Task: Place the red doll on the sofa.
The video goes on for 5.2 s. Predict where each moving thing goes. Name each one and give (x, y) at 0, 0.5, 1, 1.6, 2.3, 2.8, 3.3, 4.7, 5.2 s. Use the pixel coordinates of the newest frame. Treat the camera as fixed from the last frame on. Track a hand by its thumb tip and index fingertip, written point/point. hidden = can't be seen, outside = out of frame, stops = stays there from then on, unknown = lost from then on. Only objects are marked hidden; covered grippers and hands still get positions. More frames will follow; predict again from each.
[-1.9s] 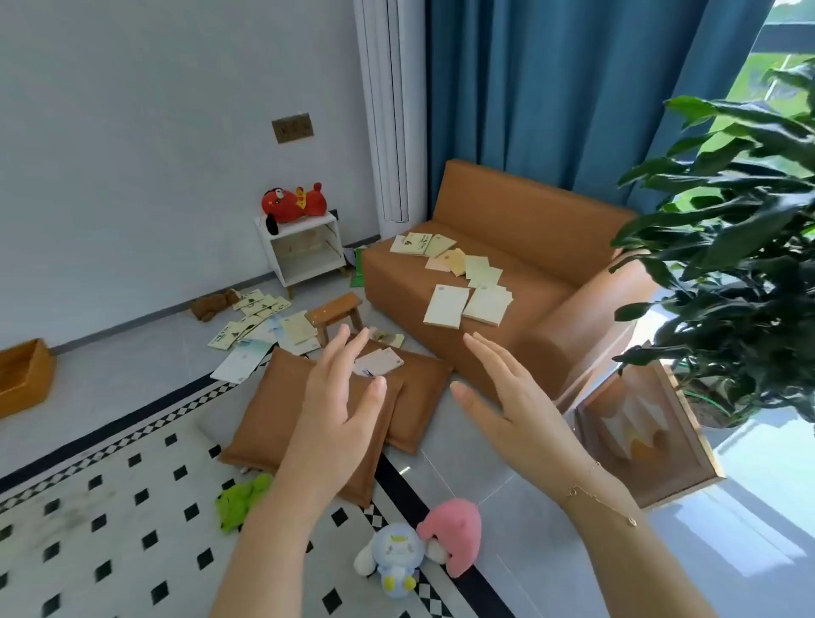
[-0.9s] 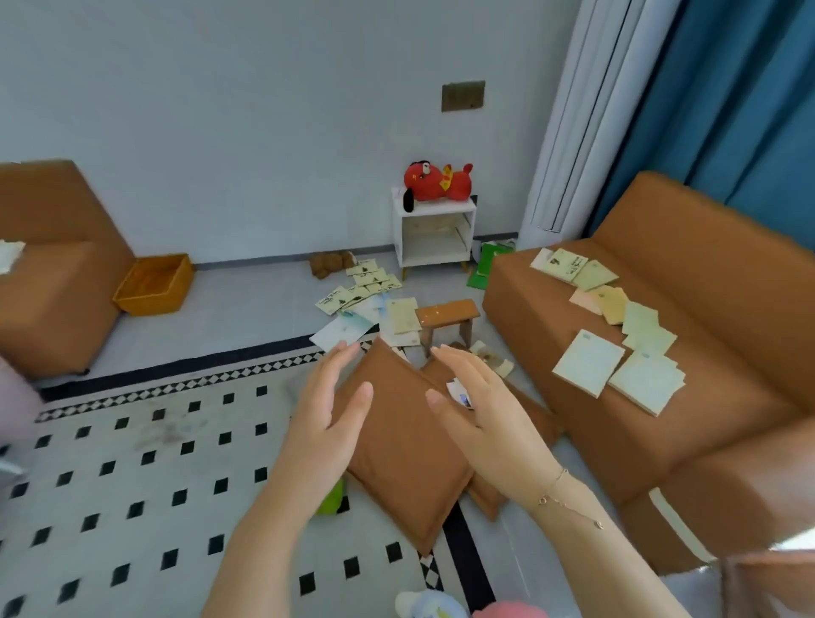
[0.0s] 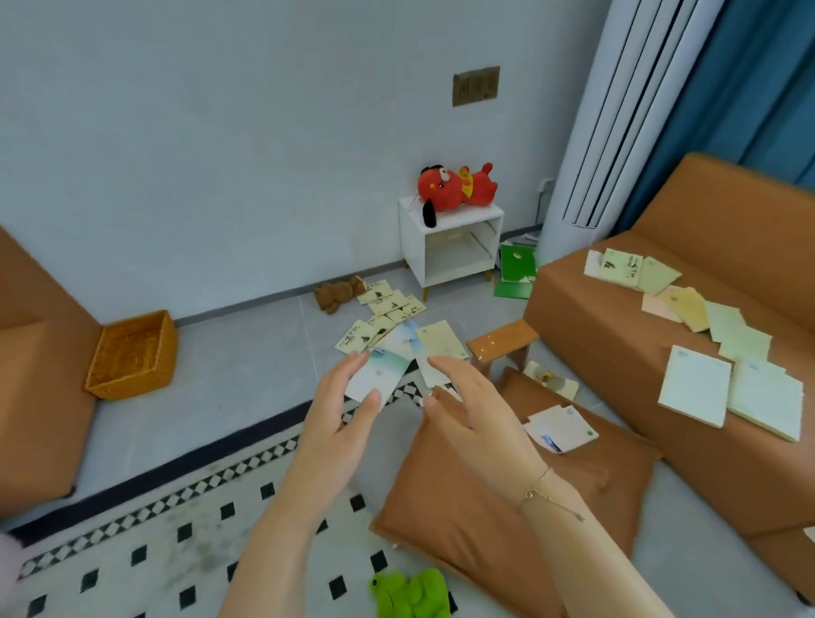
left hand: (380, 389)/(376, 347) (298, 260)/(302, 238) (259, 190)/(267, 176) (319, 135)/(327, 125) (383, 109)/(390, 101) (475, 108)/(479, 102) (486, 100)/(486, 98) (461, 184)/(452, 198) (459, 189)/(447, 201)
right hand: (426, 394)/(427, 351) (329, 272)/(339, 247) (291, 205)/(301, 193) (344, 146)/(353, 140) (399, 115)/(407, 110) (492, 104)/(494, 101) (501, 101)/(500, 100) (460, 181)/(463, 163) (464, 181)/(461, 188)

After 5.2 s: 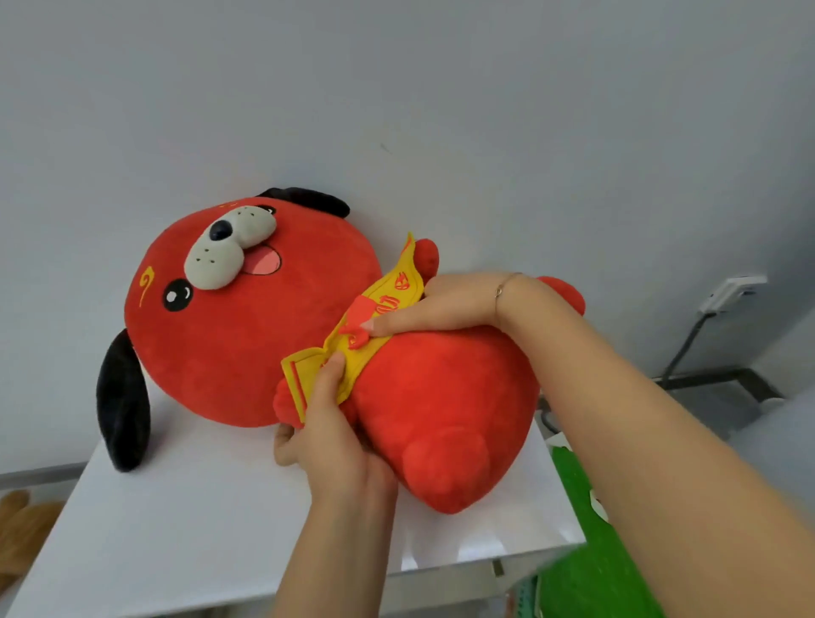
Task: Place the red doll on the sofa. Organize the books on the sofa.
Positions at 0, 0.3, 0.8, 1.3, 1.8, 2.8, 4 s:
red plush dog doll: (334, 334) (346, 352) hidden hidden hidden hidden hidden
left hand: (344, 353)/(300, 386) (355, 380)/(355, 361) unknown
right hand: (356, 329)/(387, 328) (374, 365)/(395, 339) unknown

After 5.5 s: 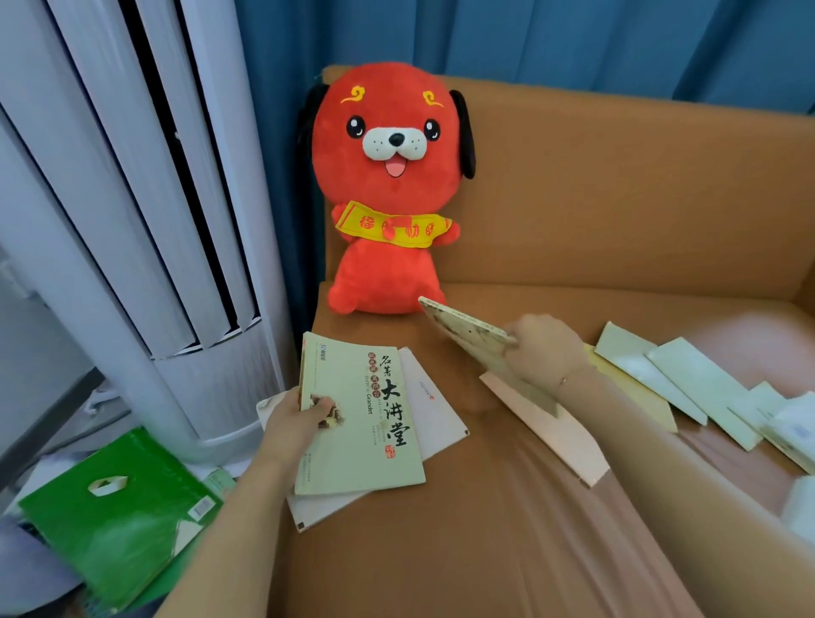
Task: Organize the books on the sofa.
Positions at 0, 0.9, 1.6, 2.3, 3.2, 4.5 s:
thin white book with round picture: (430, 414) (285, 421) (291, 421) (328, 441) (365, 493) (325, 441)
pale green book with black calligraphy title: (360, 415) (342, 369) (391, 436) (418, 435) (460, 478) (406, 533)
pale green book with ink painting: (484, 350) (402, 435) (395, 430) (408, 426) (462, 474) (431, 492)
left hand: (330, 400)/(335, 398) (362, 408)/(355, 393) (384, 423)/(380, 391) (292, 420)/(258, 404) (337, 410)/(308, 379) (410, 422)/(423, 380)
right hand: (505, 343)/(503, 348) (425, 354)/(426, 331) (422, 398)/(418, 378) (454, 404)/(446, 409) (481, 430)/(469, 436) (529, 413)/(529, 388)

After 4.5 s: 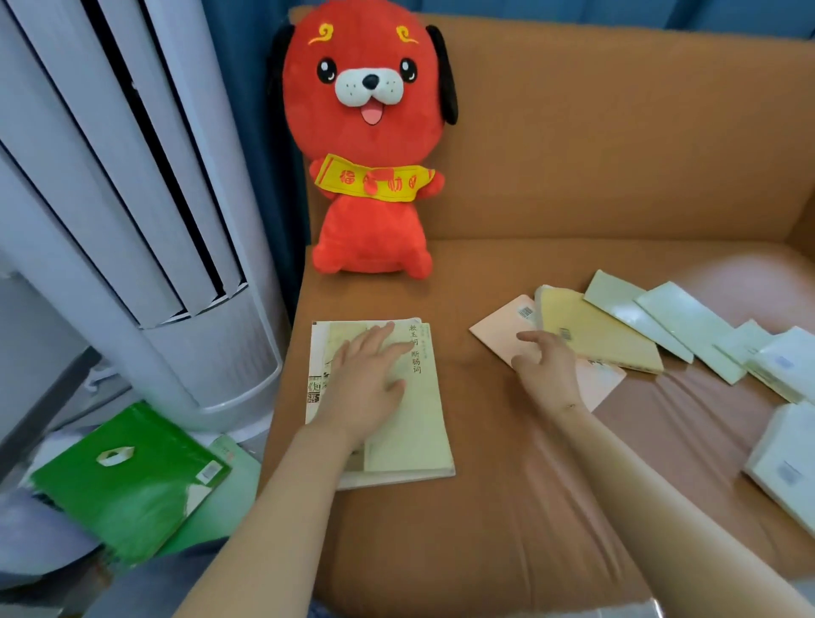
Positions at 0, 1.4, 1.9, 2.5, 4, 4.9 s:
thick yellow book with torn cover: (595, 330) (502, 387) (377, 329) (375, 337) (426, 336) (487, 310)
thin pink book: (528, 342) (528, 342) (534, 352) (512, 320) (357, 338) (364, 365)
left hand: (399, 372)/(410, 332) (480, 371)/(474, 345) (373, 350)/(366, 338) (392, 370)/(341, 336) (340, 351)/(330, 331) (328, 385)/(311, 381)
right hand: (517, 359)/(517, 336) (490, 309)/(479, 316) (512, 396)/(538, 358) (552, 313)/(547, 308) (431, 333)/(426, 347) (533, 300)/(525, 294)

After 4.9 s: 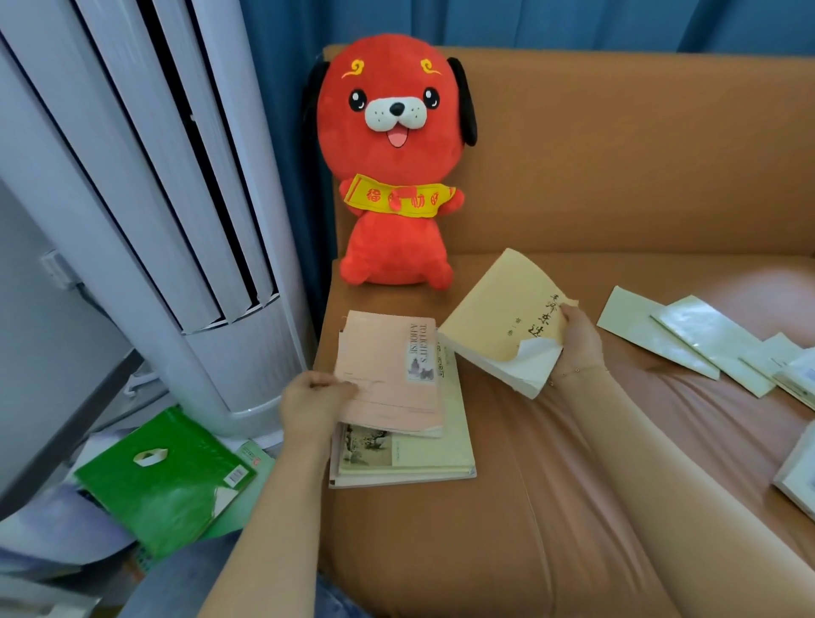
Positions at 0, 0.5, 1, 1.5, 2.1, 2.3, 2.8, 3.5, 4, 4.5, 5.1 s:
thick yellow book with torn cover: (507, 321) (432, 377) (414, 376) stops
thin pink book: (388, 370) (372, 375) (358, 381) stops
pale green book with round picture: hidden hidden outside outside outside outside outside outside (722, 514) (761, 567) (761, 567)
left hand: (355, 386)/(340, 382) (365, 400)/(370, 383) (413, 371)/(429, 355) (665, 609)/(682, 609) outside outside outside (698, 484)/(694, 462) (608, 475)/(594, 426) (642, 513)/(626, 457) (638, 509)/(629, 465)
right hand: (552, 309)/(544, 304) (448, 344)/(465, 315) (507, 372)/(506, 359) outside outside outside outside outside (752, 550)/(734, 531) outside outside

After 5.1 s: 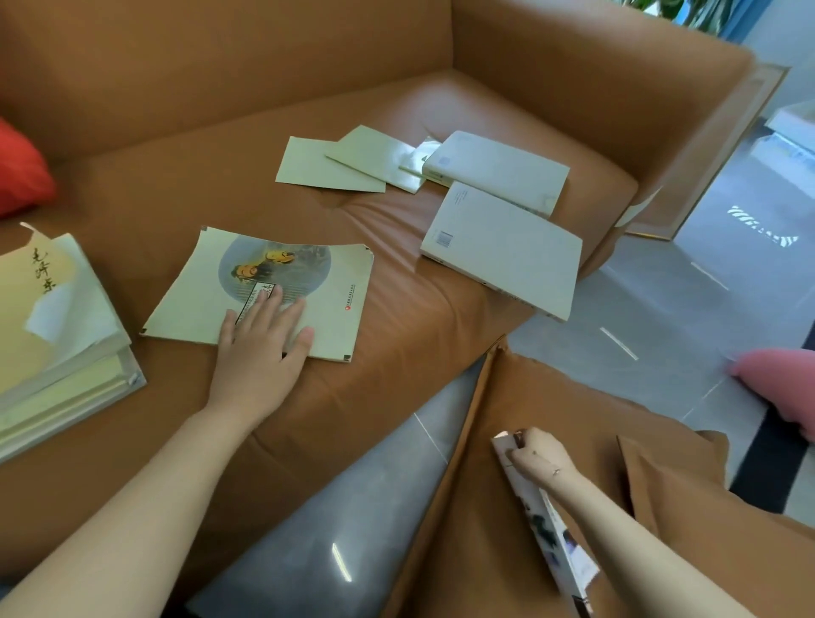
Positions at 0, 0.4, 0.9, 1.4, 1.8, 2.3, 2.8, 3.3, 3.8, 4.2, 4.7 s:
thin white book with round picture: (76, 418) (76, 418) (76, 418) (76, 418) (76, 418) (76, 418) (24, 418) outside outside (88, 350) (120, 379)
pale green book with black calligraphy title: (66, 410) (66, 410) (66, 410) (66, 410) (66, 410) (66, 410) (66, 410) (40, 429) (28, 407) (13, 320) (179, 386)
pale green book with ink painting: (61, 392) (61, 392) (61, 392) (61, 392) (61, 392) (61, 392) (61, 392) (62, 401) (51, 378) (38, 285) (204, 363)
thick yellow book with torn cover: (36, 310) (36, 310) (36, 310) (36, 310) (36, 310) (36, 310) (36, 310) (19, 322) (10, 303) outside (173, 290)
thin pink book: outside outside outside outside outside outside outside outside outside outside (77, 331)
pale green book with round picture: (264, 293) (264, 293) (264, 293) (264, 293) (264, 293) (264, 293) (131, 353) (87, 400) (91, 399) (95, 387) (13, 398)
white book with maroon corners: (545, 522) (410, 436) (226, 272) (226, 262) (232, 277) (252, 271) (222, 303) (162, 307) (162, 311) (171, 318) (201, 294)
left hand: (308, 323)/(302, 292) (223, 288)/(253, 278) (165, 280)/(186, 269) (189, 277)/(164, 241) (204, 257)/(204, 212) (235, 296)/(232, 268) outside outside outside outside (116, 301)/(133, 310)
right hand: (512, 448)/(514, 453) (448, 336)/(428, 329) (372, 255)/(359, 247) (370, 249)/(381, 240) (318, 246)/(334, 242) (312, 233)/(322, 232) (261, 281)/(305, 277) (242, 289)/(243, 290) (240, 290)/(241, 286) (237, 285)/(235, 287) (262, 319)/(227, 286)

